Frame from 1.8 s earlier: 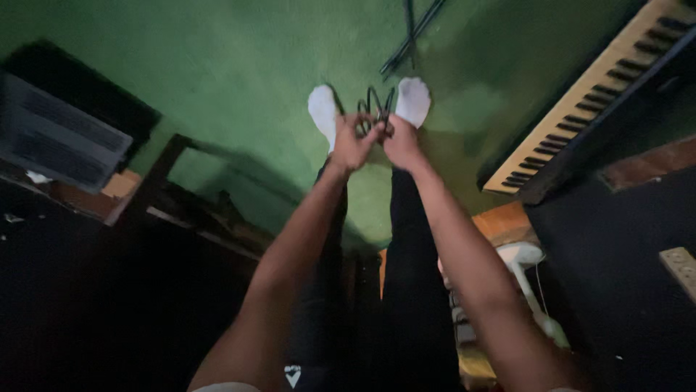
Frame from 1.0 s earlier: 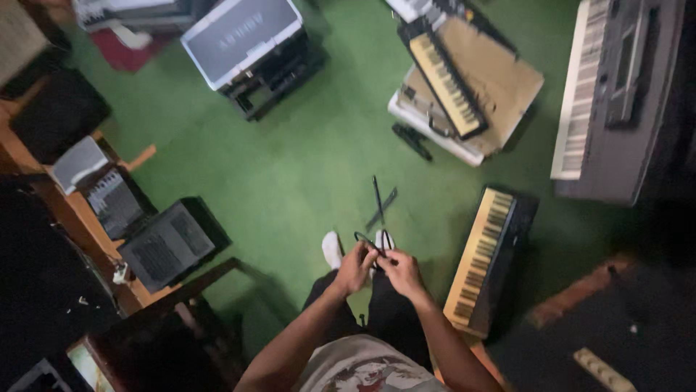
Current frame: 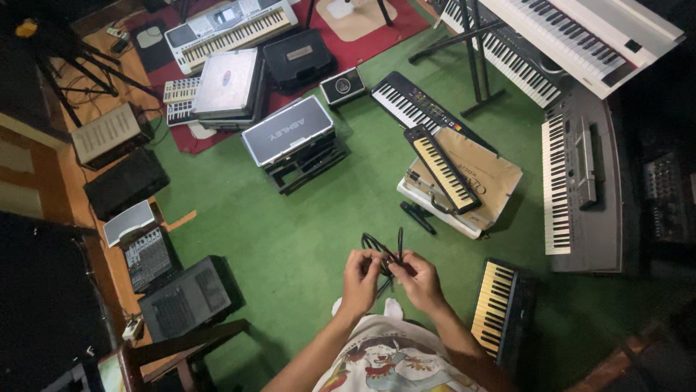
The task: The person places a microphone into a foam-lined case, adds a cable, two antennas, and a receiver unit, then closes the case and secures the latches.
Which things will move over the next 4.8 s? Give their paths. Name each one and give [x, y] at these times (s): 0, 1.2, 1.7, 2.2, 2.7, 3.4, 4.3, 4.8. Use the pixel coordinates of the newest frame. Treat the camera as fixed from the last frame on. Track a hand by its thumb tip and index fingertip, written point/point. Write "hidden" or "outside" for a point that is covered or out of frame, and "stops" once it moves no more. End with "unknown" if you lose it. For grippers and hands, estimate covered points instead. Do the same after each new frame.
coiled black audio cable: [383, 256] [385, 264] [336, 305] outside outside outside outside outside
left hand: [377, 260]/[378, 259] [378, 275]/[365, 256] [340, 316]/[315, 296] outside outside outside outside outside
right hand: [392, 266]/[390, 264] [398, 272]/[390, 272] [353, 296]/[347, 301] outside outside outside outside outside

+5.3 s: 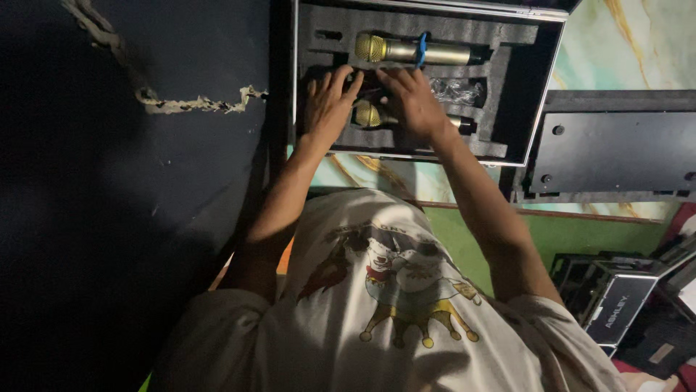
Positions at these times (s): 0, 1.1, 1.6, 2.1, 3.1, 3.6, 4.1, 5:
left hand: [346, 100]/[357, 76] [365, 76]/[367, 80] [358, 120]/[364, 91] [402, 178]/[403, 163] [472, 328]/[484, 321] [458, 387]/[464, 383] [456, 376]/[458, 370] [437, 283]/[438, 280]
right hand: [385, 105]/[381, 73] [388, 91]/[384, 82] [403, 133]/[400, 98] [403, 183]/[411, 158] [472, 334]/[495, 329] [454, 386]/[466, 383] [460, 384]/[465, 381] [427, 287]/[423, 283]

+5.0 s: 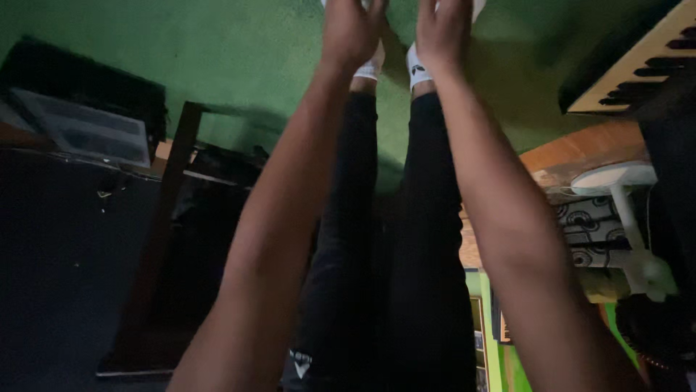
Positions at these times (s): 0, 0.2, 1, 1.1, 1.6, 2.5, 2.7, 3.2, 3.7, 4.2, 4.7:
black rod antenna: hidden hidden hidden hidden [384, 39] outside hidden hidden outside outside outside

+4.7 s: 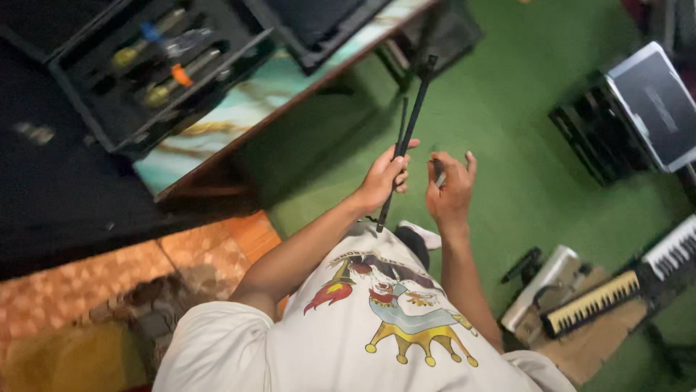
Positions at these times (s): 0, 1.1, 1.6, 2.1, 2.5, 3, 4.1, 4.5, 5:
black rod antenna: [438, 174] [249, 56] [232, 36] [181, 30] [200, 26] outside [158, 28] [158, 28] [166, 23]
black rod antenna: [406, 142] [234, 53] [221, 36] [178, 58] [178, 69] [170, 62] [149, 61] [153, 70] [160, 69]
left hand: [405, 161]/[416, 145] [250, 87]/[252, 79] [230, 65]/[223, 56] [211, 77]/[206, 70] [184, 62]/[184, 59] [179, 62]/[183, 58] [152, 64]/[150, 58] [156, 74]/[160, 72] [164, 66]/[170, 66]
right hand: [434, 169]/[437, 160] [256, 80]/[253, 67] [224, 35]/[226, 47] [193, 57]/[197, 61] [194, 40]/[195, 47] [239, 10]/[252, 21] [164, 13]/[156, 12] [168, 21]/[149, 5] [174, 6]/outside

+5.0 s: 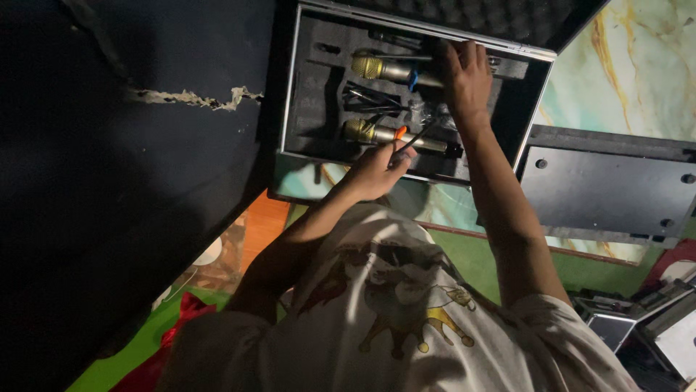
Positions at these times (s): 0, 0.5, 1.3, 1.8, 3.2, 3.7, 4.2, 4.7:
black rod antenna: [430, 58] [433, 45] stops
black rod antenna: [400, 149] [403, 137] [439, 63] [437, 56] hidden hidden hidden [429, 55]
left hand: [409, 160]/[410, 153] [399, 157]/[404, 141] [392, 67]/[390, 53] [378, 44]/[378, 33] [485, 226]/[482, 220] [512, 240]/[508, 236] [457, 153]/[455, 146] [381, 48]/[353, 16]
right hand: [456, 63]/[450, 43] [445, 73]/[448, 63] [500, 64]/[505, 69] [487, 66]/[496, 68] [491, 230]/[491, 226] [521, 243]/[519, 241] [478, 163]/[480, 156] [465, 70]/[496, 48]

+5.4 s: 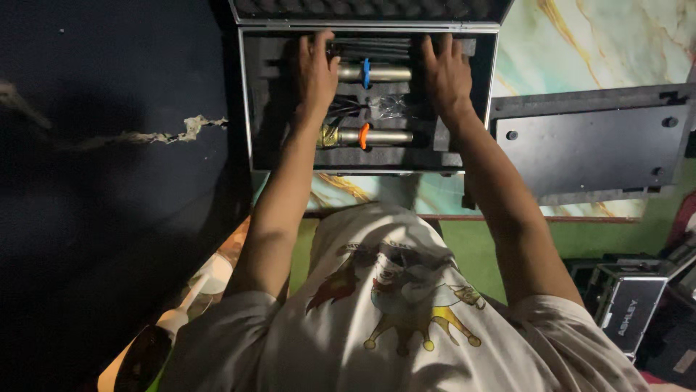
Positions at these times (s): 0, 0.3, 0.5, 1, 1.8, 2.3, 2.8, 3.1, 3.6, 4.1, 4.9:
black rod antenna: [375, 44] [380, 51] [398, 56] [562, 105] [678, 113] outside stops
black rod antenna: [375, 52] [380, 59] [396, 62] [555, 111] [671, 116] outside stops
black receiver unit in foam tray: [589, 148] [589, 148] [589, 148] [589, 148] [589, 148] [589, 148] [580, 148] [582, 152] [603, 159] [606, 153] [606, 117]
left hand: [338, 58]/[328, 34] [334, 56]/[336, 37] [345, 53]/[344, 41] [470, 103]/[473, 93] [545, 111]/[540, 105] [535, 129]/[536, 112] [509, 164]/[475, 151] [510, 155]/[464, 148] [519, 162]/[482, 143] [519, 146]/[514, 119] [532, 104]/[539, 72]
right hand: [435, 66]/[431, 36] [439, 64]/[442, 44] [447, 66]/[449, 50] [578, 109]/[586, 96] [640, 107]/[639, 88] [664, 114]/[669, 103] [659, 141]/[671, 134] [663, 148]/[665, 145] [688, 155]/outside [686, 157]/outside [673, 120]/outside

